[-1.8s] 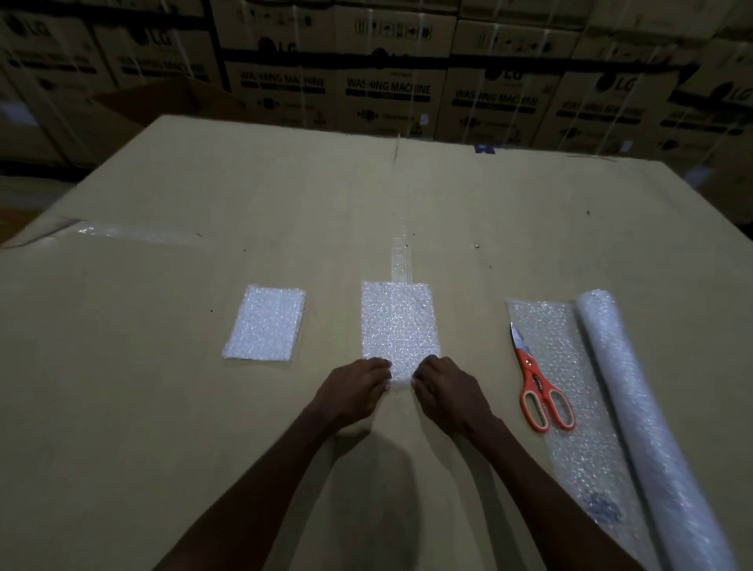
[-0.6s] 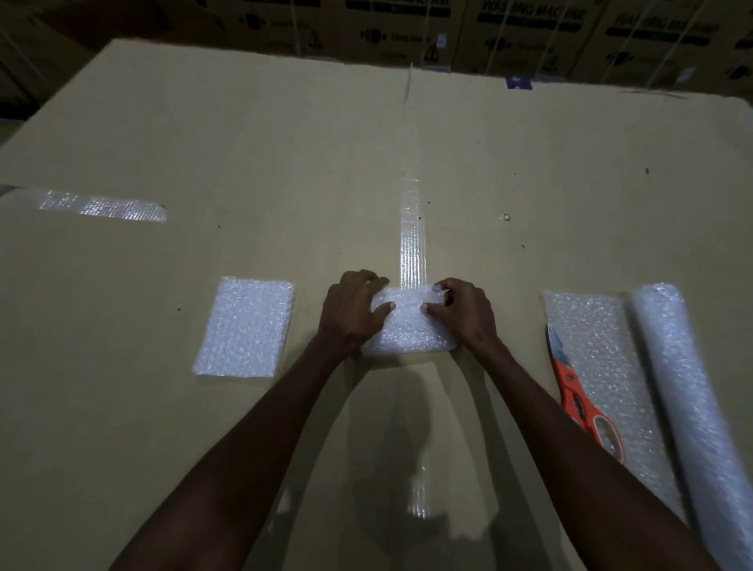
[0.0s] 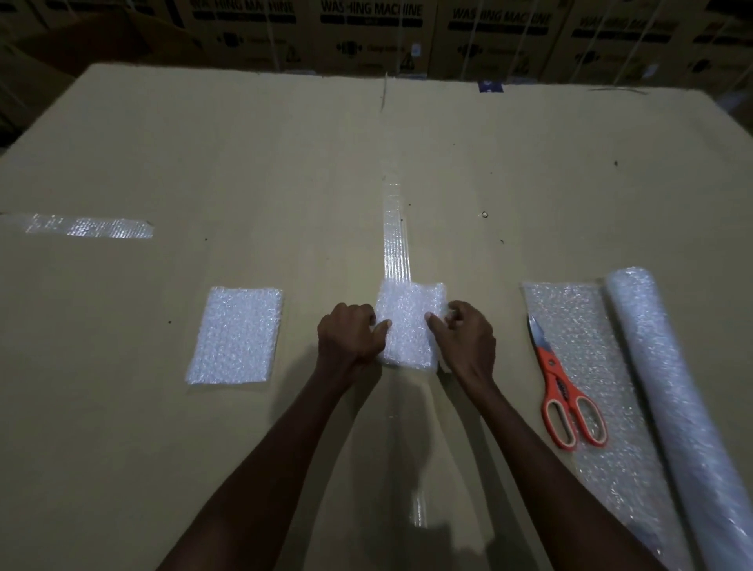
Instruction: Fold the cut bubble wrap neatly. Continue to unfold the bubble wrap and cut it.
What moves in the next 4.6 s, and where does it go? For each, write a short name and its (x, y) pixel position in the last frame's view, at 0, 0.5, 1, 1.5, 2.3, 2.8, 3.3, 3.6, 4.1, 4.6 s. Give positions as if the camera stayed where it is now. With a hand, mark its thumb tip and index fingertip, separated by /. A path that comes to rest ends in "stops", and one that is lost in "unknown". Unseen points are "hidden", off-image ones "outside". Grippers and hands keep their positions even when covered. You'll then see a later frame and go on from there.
folded bubble wrap piece: (411, 324) (416, 323) (352, 330) (236, 322) (244, 328) (239, 331) stops
bubble wrap roll: (676, 406) (676, 406) (676, 406) (676, 406) (676, 406) (676, 406) (676, 406) (676, 406) (680, 437) (640, 447)
left hand: (388, 317)/(371, 325) (400, 324)/(378, 327) (331, 332)/(325, 336) (202, 320)/(198, 323) (221, 340)/(227, 314) (214, 344)/(214, 300) (384, 405)/(391, 379) (550, 448)/(549, 423) (638, 489)/(604, 418) (553, 477)/(516, 396)
right hand: (430, 315)/(448, 308) (421, 319)/(422, 312) (361, 323)/(364, 315) (257, 317)/(271, 319) (231, 337)/(254, 302) (240, 341)/(266, 297) (437, 399)/(451, 362) (609, 435)/(610, 408) (674, 469)/(669, 425) (633, 470)/(642, 406)

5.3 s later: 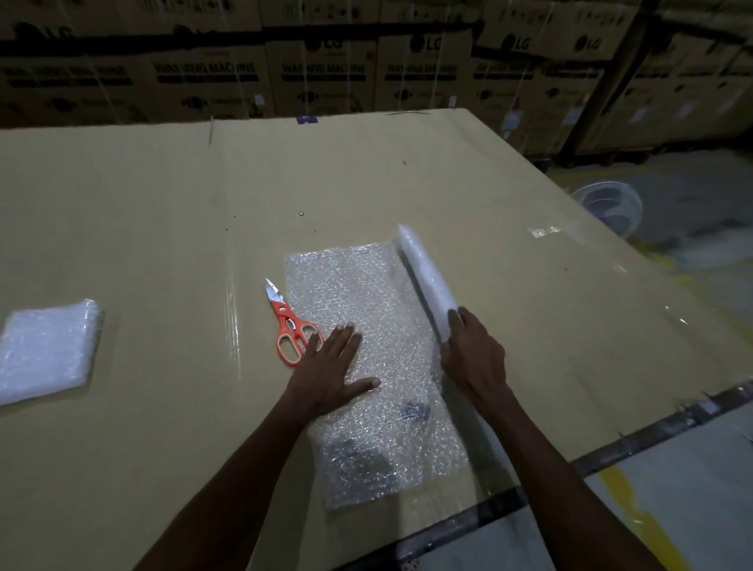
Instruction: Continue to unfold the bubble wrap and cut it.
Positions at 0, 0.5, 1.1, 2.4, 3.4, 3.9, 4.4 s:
orange-handled scissors: (287, 323) (287, 323) (287, 323) (346, 344) outside outside (438, 568)
left hand: (376, 378)/(357, 331) (364, 381)/(349, 332) (319, 384)/(290, 334) (285, 399)/(258, 354) (372, 454)/(339, 406) (364, 443)/(331, 397) (356, 441)/(325, 396)
right hand: (449, 345)/(453, 320) (456, 344)/(459, 308) (370, 320)/(380, 300) (336, 371)/(334, 350) outside outside outside

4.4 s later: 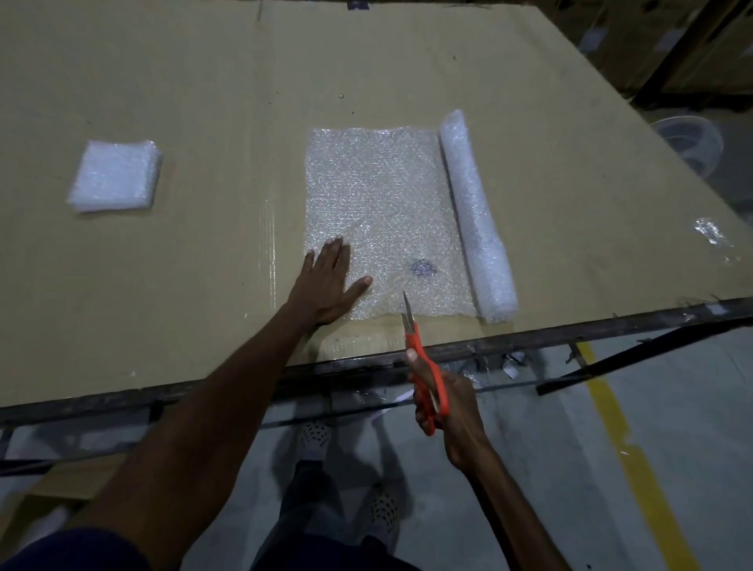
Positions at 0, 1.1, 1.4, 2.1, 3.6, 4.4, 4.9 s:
orange-handled scissors: (419, 359) (412, 357) (411, 356) (410, 352) (404, 323) (403, 316) (401, 305)
left hand: (366, 279)/(344, 245) (361, 284)/(338, 249) (379, 281)/(355, 247) (382, 290)/(356, 251) (377, 275)/(350, 235) stops
right hand: (407, 356)/(407, 381) (395, 360)/(403, 383) (394, 359)/(402, 386) (390, 353)/(404, 380) (385, 322)/(396, 352) (385, 316)/(399, 344) (382, 303)/(399, 333)

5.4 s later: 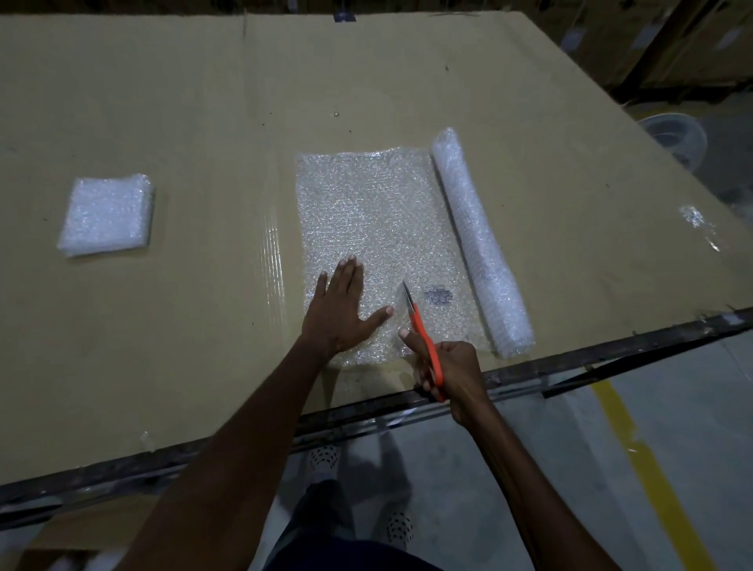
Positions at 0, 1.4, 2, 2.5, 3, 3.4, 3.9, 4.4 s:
orange-handled scissors: (422, 333) (419, 320) (418, 316) (412, 304) (414, 294) (409, 284) (409, 281) (406, 271)
left hand: (388, 307)/(356, 262) (381, 274)/(353, 238) (378, 271)/(355, 236) (378, 271)/(354, 236) (378, 273)/(354, 237) (378, 272)/(355, 237) (373, 240)/(352, 214) (371, 244)/(350, 213)
right hand: (401, 331)/(419, 367) (399, 321)/(424, 355) (398, 318)/(423, 350) (395, 310)/(418, 341) (394, 297)/(415, 326) (391, 286)/(409, 316) (392, 286)/(409, 314) (388, 274)/(408, 306)

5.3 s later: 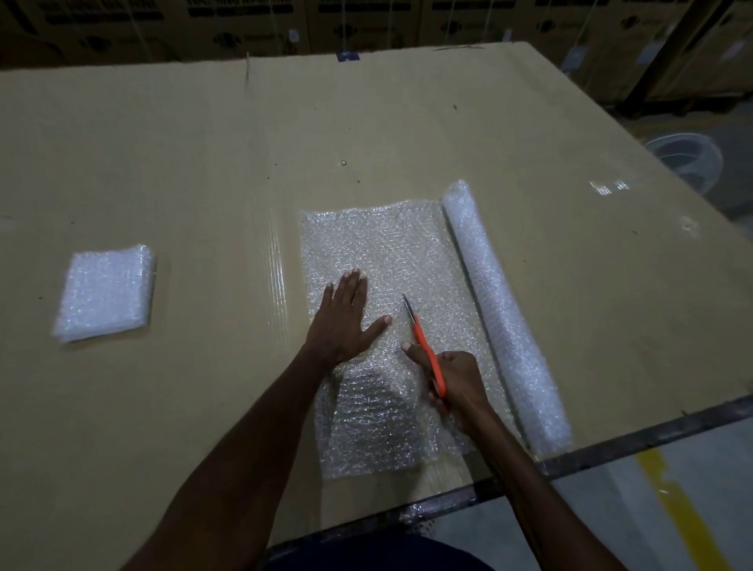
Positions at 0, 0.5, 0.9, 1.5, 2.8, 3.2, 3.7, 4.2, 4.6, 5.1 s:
orange-handled scissors: (422, 341) (418, 333) (416, 326) (412, 314) (406, 297) (404, 291) (400, 278) (398, 273) (395, 268) (393, 261)
left hand: (387, 318)/(362, 278) (386, 318)/(362, 278) (386, 318)/(360, 279) (379, 280)/(358, 248) (377, 284)/(357, 252) (378, 283)/(357, 252) (375, 271)/(359, 252) (368, 259)/(352, 233) stops
right hand: (403, 345)/(429, 378) (400, 339)/(420, 372) (396, 332)/(419, 362) (396, 316)/(416, 348) (386, 301)/(407, 333) (385, 290)/(405, 323) (381, 279)/(408, 309) (380, 274)/(403, 305) (379, 273)/(400, 300) (373, 263)/(396, 295)

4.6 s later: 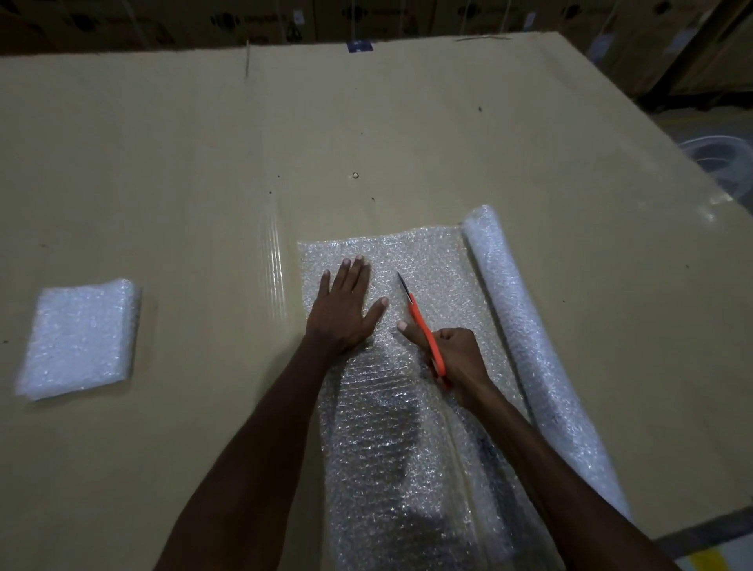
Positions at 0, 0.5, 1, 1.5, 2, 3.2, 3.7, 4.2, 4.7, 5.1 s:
orange-handled scissors: (420, 320) (417, 312) (413, 304) (412, 298) (410, 290) (405, 275) (402, 271) (402, 277) (409, 316) (404, 332)
long bubble wrap strip: hidden hidden hidden hidden hidden hidden hidden hidden (345, 422) (346, 443)
left hand: (384, 299)/(365, 264) (383, 299)/(365, 263) (382, 298)/(364, 263) (383, 299)/(364, 263) (382, 300)/(364, 264) (382, 299)/(364, 263) (382, 300)/(364, 265) (380, 301)/(362, 266) (338, 324)/(316, 284) (338, 441)/(320, 379)
right hand: (400, 326)/(424, 358) (394, 314)/(421, 353) (392, 304)/(419, 344) (390, 298)/(416, 336) (388, 291)/(412, 324) (381, 273)/(401, 303) (383, 270)/(406, 300) (378, 279)/(402, 307) (411, 331)/(425, 351) (411, 356)/(425, 356)

